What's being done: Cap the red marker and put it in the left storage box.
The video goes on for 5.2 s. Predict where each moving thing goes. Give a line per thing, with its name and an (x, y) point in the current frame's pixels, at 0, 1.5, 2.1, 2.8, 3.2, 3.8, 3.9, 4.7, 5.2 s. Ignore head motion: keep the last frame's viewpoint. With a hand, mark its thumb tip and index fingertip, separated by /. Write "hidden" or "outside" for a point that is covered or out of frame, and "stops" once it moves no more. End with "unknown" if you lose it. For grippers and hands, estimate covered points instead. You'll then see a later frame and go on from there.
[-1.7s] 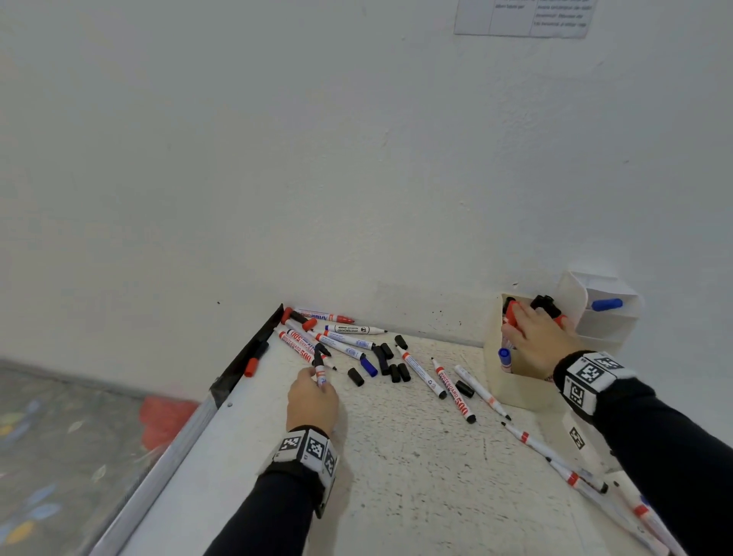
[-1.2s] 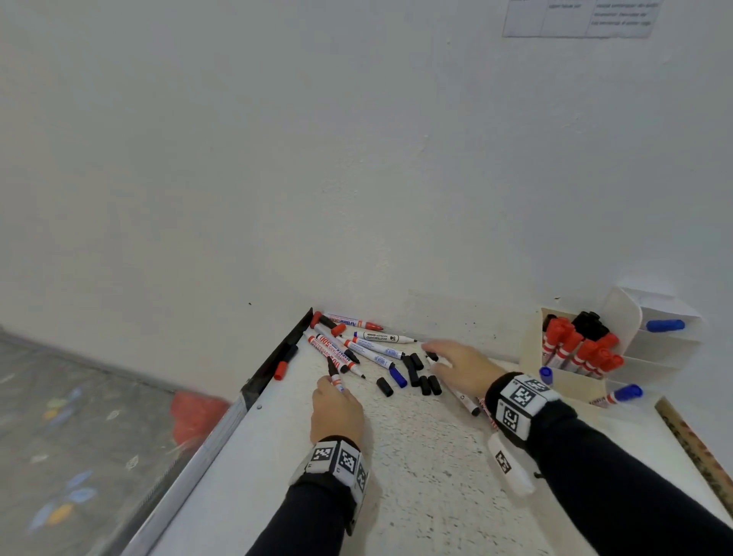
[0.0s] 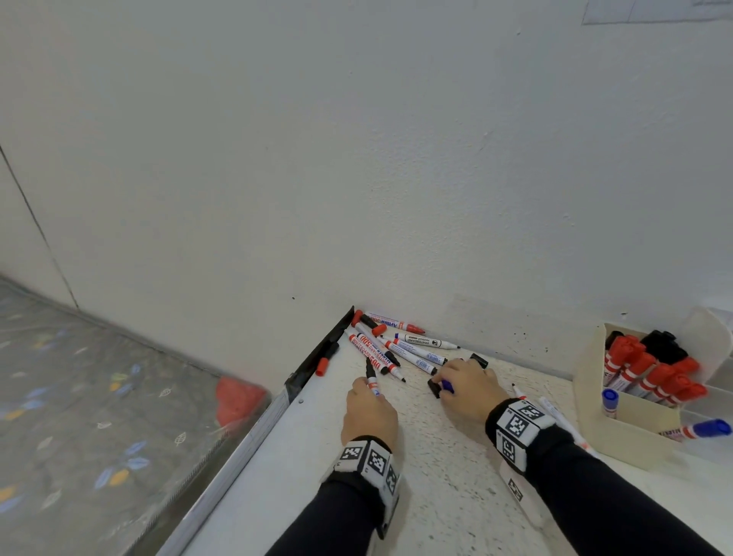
black whiteboard marker: (373, 383) (320, 380) (322, 380) (347, 390) (368, 388) (375, 397) (375, 400) (375, 399) (427, 378)
left hand: (379, 389)/(365, 375) (316, 383)/(316, 369) (318, 381)/(317, 369) (352, 383)/(351, 372) (364, 385)/(371, 404) (374, 398)/(378, 415) (375, 400)/(377, 417) (387, 405)/(387, 397) (431, 373)/(435, 397)
right hand: (440, 384)/(429, 375) (355, 365)/(346, 352) (355, 361)/(352, 349) (367, 355)/(372, 376) (370, 355)/(386, 382) (385, 381)/(383, 382) (382, 374)/(389, 394) (388, 373)/(410, 401) (437, 343)/(441, 375)

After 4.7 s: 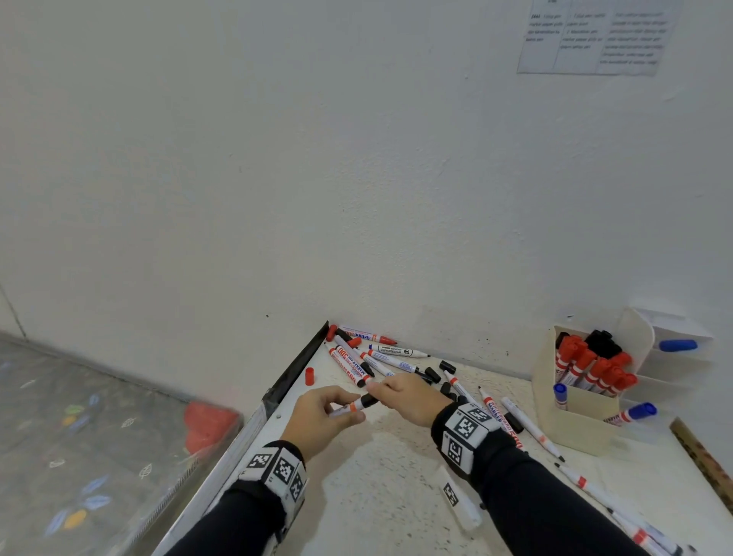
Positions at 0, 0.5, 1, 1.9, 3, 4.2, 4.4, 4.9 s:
black whiteboard marker: (352, 407) (399, 383) (482, 348) (671, 370) (655, 372) stops
red marker cap: (309, 376) (309, 376) (317, 381) (331, 390) (390, 408) (405, 422) stops
left hand: (363, 411)/(363, 403) (403, 378)/(407, 400) (321, 384)/(314, 363) (332, 389)/(338, 376) (395, 413)/(396, 396) (411, 429)/(407, 418) stops
right hand: (363, 381)/(384, 406) (408, 350)/(412, 380) (501, 312)/(508, 328) (685, 368)/(687, 358) (499, 441)/(495, 418) (612, 541)/(579, 505) (632, 534)/(610, 491) outside

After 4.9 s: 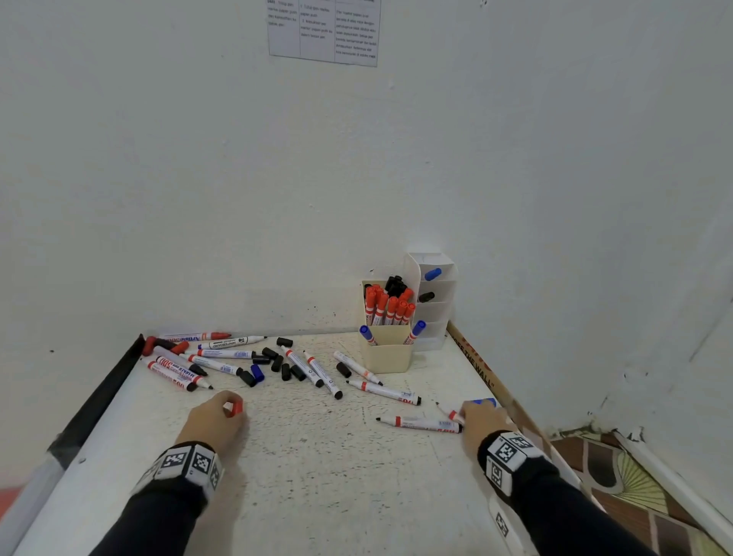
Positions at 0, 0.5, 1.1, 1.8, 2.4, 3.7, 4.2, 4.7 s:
red marker cap: (237, 407) (243, 403) (369, 426) hidden hidden hidden hidden hidden
red whiteboard marker: (454, 416) (427, 387) (423, 425) (404, 448) (401, 418) (384, 304) hidden hidden
black whiteboard marker: (419, 424) (419, 424) (419, 424) (419, 424) (419, 424) (227, 380) (223, 394) (221, 391)
black marker cap: (344, 369) (344, 369) (344, 369) (344, 369) (344, 369) (344, 369) (344, 369) (326, 370)
left hand: (246, 412)/(242, 403) (251, 404)/(251, 390) (374, 429)/(375, 406) (378, 430)/(381, 450) (378, 389)/(382, 399) (240, 388)/(240, 375) (236, 406)/(237, 392) (243, 399)/(242, 387)
right hand: (466, 422)/(464, 414) (427, 384)/(421, 371) (415, 421)/(401, 404) (395, 440)/(388, 426) (394, 413)/(394, 424) (393, 304)/(392, 282) (375, 285)/(370, 279) (329, 374)/(333, 370)

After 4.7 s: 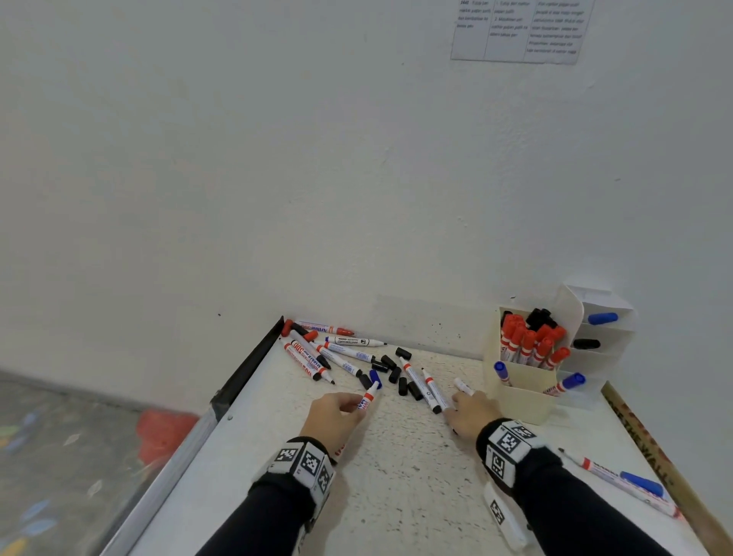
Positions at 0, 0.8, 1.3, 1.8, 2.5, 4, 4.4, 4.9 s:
black whiteboard marker: (362, 405) (370, 407) (374, 414) (384, 418) (386, 417) (543, 296) (518, 304) hidden
black marker cap: (447, 398) (416, 391) (411, 404) (409, 402) (397, 408) (556, 285) hidden hidden
black whiteboard marker: (504, 443) (504, 443) (504, 443) (504, 443) (504, 443) (464, 419) (413, 400) (380, 388)
left hand: (363, 406)/(363, 392) (368, 406)/(374, 395) (376, 412)/(386, 402) (385, 427)/(392, 403) (389, 411)/(392, 434) (460, 447)/(464, 443) (405, 420)/(407, 388) (375, 407)/(375, 392)
right hand: (451, 404)/(454, 399) (418, 397)/(402, 378) (408, 407)/(400, 395) (406, 398)/(400, 389) (394, 382)/(400, 409) (561, 292)/(551, 273) (514, 307)/(512, 310) (499, 313)/(507, 304)

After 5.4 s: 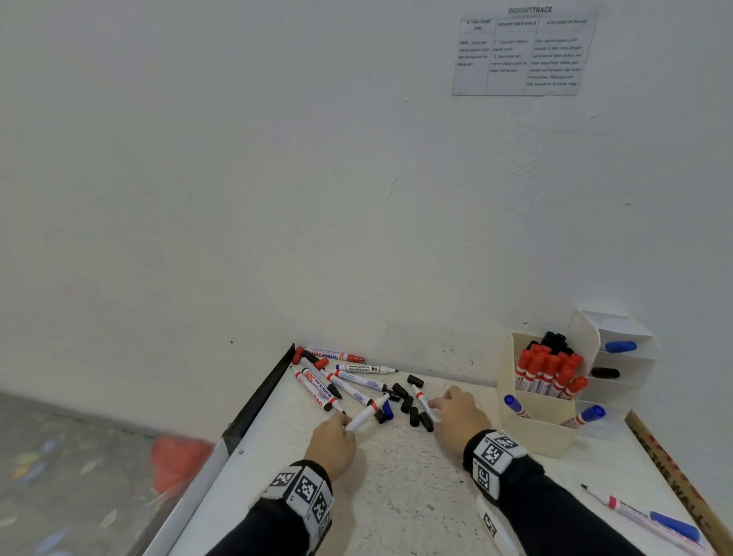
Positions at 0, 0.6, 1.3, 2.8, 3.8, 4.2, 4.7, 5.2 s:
black whiteboard marker: (364, 416) (374, 439) (383, 437) (408, 442) (546, 322) hidden hidden hidden
black marker cap: (426, 422) (414, 437) (425, 423) (426, 416) (547, 302) (527, 338) hidden hidden
black whiteboard marker: (464, 427) (464, 427) hidden hidden (467, 427) (447, 410) (376, 398) (360, 419)
left hand: (349, 424)/(353, 419) (360, 434)/(362, 432) (367, 436)/(371, 433) (399, 436)/(411, 452) (453, 453)/(451, 435) (443, 435)/(437, 434) (363, 405)/(366, 423) (347, 424)/(352, 417)
right hand: (436, 414)/(425, 399) (413, 430)/(414, 430) (426, 425)/(416, 415) (425, 397)/(428, 415) (549, 303)/(539, 294) (524, 337)/(529, 349) (427, 387)/(421, 380) (410, 413)/(405, 407)

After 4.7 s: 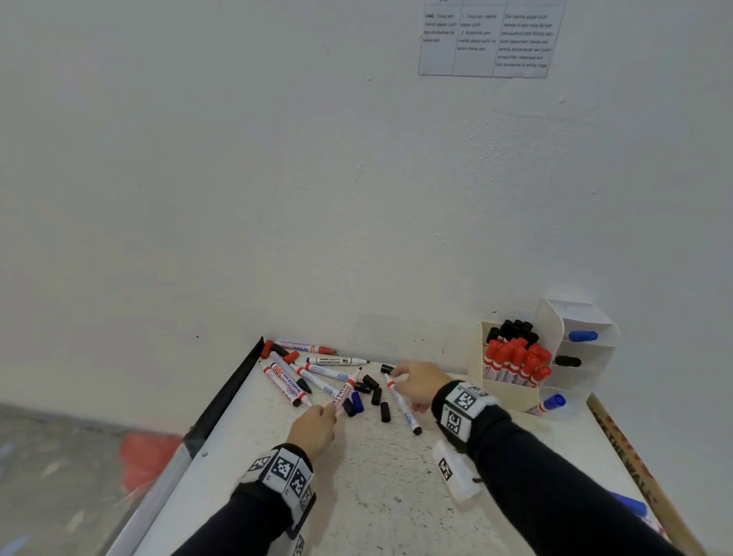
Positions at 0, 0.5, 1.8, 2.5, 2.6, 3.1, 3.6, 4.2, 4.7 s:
black whiteboard marker: (342, 395) (328, 417) (433, 374) (496, 329) (493, 331) (489, 334) stops
black marker cap: (385, 412) (380, 412) (461, 336) (508, 311) (502, 323) (494, 326) (487, 329) stops
black whiteboard marker: (403, 406) (403, 406) (403, 406) (393, 397) (395, 400) (356, 399) (326, 410) (343, 411) (347, 408)
left hand: (331, 402)/(334, 419) (314, 421)/(321, 413) (417, 388)/(425, 393) (411, 432)/(402, 424) (403, 433)/(397, 416) (354, 401)/(352, 401) (322, 407)/(327, 409) (341, 409)/(351, 407) (355, 411)/(359, 415)
right hand: (395, 381)/(390, 373) (379, 407)/(375, 400) (446, 328)/(452, 344) (506, 307)/(508, 303) (496, 318)/(496, 319) (448, 315)/(447, 311) (371, 404)/(368, 402) (374, 401)/(362, 396) (365, 371)/(377, 405)

